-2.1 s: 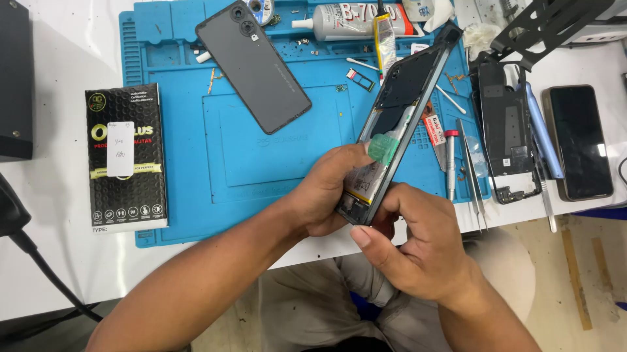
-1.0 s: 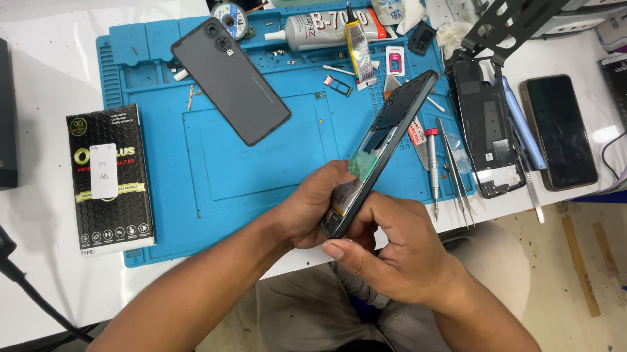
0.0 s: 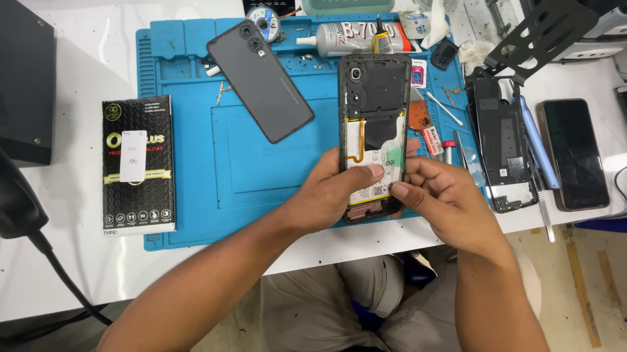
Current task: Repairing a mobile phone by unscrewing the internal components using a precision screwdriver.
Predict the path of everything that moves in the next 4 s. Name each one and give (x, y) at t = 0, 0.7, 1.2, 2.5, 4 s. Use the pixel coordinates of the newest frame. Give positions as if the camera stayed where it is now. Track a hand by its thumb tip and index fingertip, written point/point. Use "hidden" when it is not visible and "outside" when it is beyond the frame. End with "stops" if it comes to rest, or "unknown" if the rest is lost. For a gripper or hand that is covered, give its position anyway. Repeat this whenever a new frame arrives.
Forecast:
opened phone with exposed battery: (374, 137) (394, 207) (390, 217) (390, 215) (425, 175)
left hand: (384, 169)/(406, 144) (387, 240)/(405, 250) (382, 242)/(397, 264) (388, 250)/(373, 254) (395, 235)/(408, 155)
right hand: (396, 188)/(389, 184) (405, 198)/(398, 185) (406, 195)/(397, 189) (400, 190)/(399, 189) (428, 187)/(438, 189)

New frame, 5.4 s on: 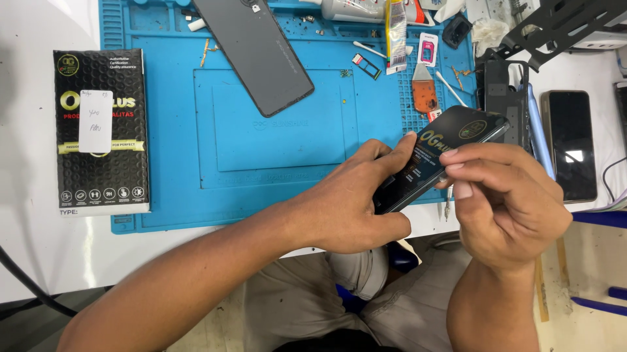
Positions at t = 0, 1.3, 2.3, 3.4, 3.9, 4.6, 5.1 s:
opened phone with exposed battery: (436, 161) (442, 167) (410, 142) (410, 161) (442, 249) (422, 228) (421, 216)
left hand: (404, 222)/(413, 135) (399, 226)/(431, 158) (381, 196)/(423, 163) (400, 206)/(425, 191) (422, 186)/(434, 213) (421, 212)/(398, 232) (415, 193)/(398, 214)
right hand: (462, 172)/(452, 169) (497, 191)/(518, 181) (385, 311)/(383, 315) (422, 213)/(417, 185) (476, 241)/(451, 241) (440, 215)/(430, 196) (493, 205)/(478, 150)

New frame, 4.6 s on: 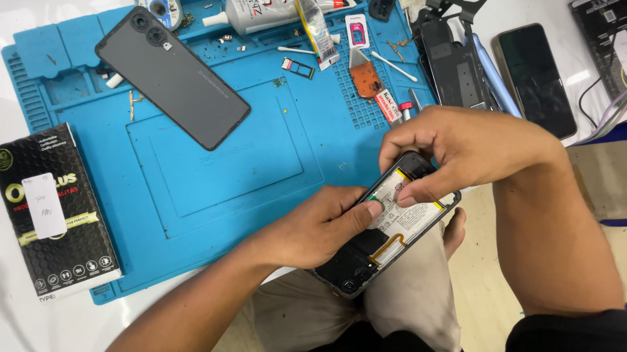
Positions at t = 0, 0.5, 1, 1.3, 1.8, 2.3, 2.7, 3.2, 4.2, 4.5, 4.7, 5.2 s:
opened phone with exposed battery: (386, 223) (380, 212) (375, 205) (370, 202) (371, 202) (363, 200) (360, 203) (364, 195) (363, 205) stops
left hand: (379, 207)/(364, 232) (368, 191)/(358, 215) (366, 187)/(384, 198) (362, 183)/(387, 182) (363, 184)/(387, 186) (356, 181)/(381, 182) (354, 185)/(376, 182) (357, 179)/(382, 175) (366, 192)/(366, 203) stops
right hand: (399, 205)/(388, 187) (447, 184)/(420, 130) outside outside outside outside outside outside (373, 192)/(359, 148) (367, 191)/(365, 157) (367, 189)/(369, 158) (367, 187)/(400, 163)

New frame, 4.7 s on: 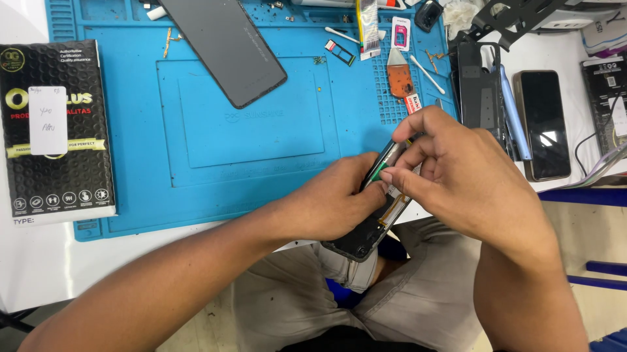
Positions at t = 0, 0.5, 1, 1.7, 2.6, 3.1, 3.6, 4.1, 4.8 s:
opened phone with exposed battery: (383, 193) (382, 190) (382, 188) (385, 190) (339, 148) (338, 151) (332, 152) stops
silver precision screwdriver with red cap: (440, 130) (440, 130) (440, 130) (440, 130) (440, 130) (436, 144) (482, 99) (405, 66) (380, 68)
left hand: (384, 180)/(379, 193) (381, 180)/(382, 191) (382, 180)/(392, 183) (399, 185)/(390, 155) (345, 191)/(352, 111) (350, 192)/(351, 118) stops
right hand: (390, 174)/(397, 145) (387, 174)/(424, 157) (443, 142)/(476, 134) (420, 162)/(416, 143) (449, 156)/(451, 144) (440, 156)/(442, 130) (463, 109)/(523, 45) (405, 67)/(435, 65) (380, 70)/(400, 79)

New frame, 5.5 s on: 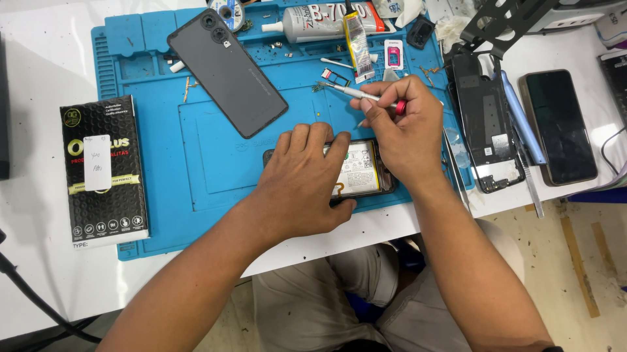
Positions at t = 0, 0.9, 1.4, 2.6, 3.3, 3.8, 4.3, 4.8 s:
silver precision screwdriver with red cap: (362, 95) (375, 92) (377, 90) (452, 84) (483, 77) stops
left hand: (352, 207)/(345, 140) (349, 161)/(327, 138) (347, 160)/(329, 142) (310, 76)/(307, 83) (315, 80)/(325, 81) (298, 79)/(324, 57) (285, 83)/(318, 49) (312, 80)/(315, 45)
right hand: (364, 100)/(382, 104) (375, 93)/(389, 99) (374, 94)/(388, 99) (429, 76)/(448, 78) stops

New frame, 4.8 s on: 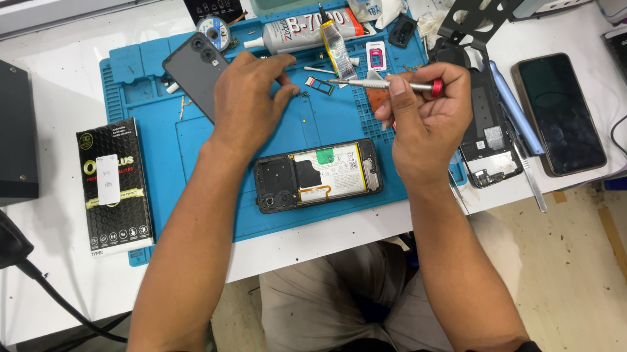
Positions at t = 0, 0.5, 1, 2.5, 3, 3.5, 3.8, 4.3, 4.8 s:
silver precision screwdriver with red cap: (386, 84) (387, 83) (501, 73) (549, 103) (544, 101) (490, 118) (313, 122) (271, 114) (272, 117)
dark grey phone back cover: (201, 75) (201, 75) (201, 75) (198, 93) (195, 95) (173, 92) (167, 78) stops
left hand: (295, 89)/(293, 56) (300, 88)/(292, 61) (296, 98)/(300, 93) (246, 135)/(245, 118) (252, 142)/(216, 108) (211, 149)/(188, 113) (185, 133)/(212, 120) (214, 108)/(223, 109) (224, 94)/(220, 104)
right hand: (396, 78)/(418, 79) (397, 77)/(420, 79) (531, 80)/(561, 85) (592, 135)/(576, 106) (584, 146)/(560, 117) (521, 127)/(533, 128) (331, 134)/(333, 129) (286, 117)/(286, 124) (291, 124)/(289, 130)

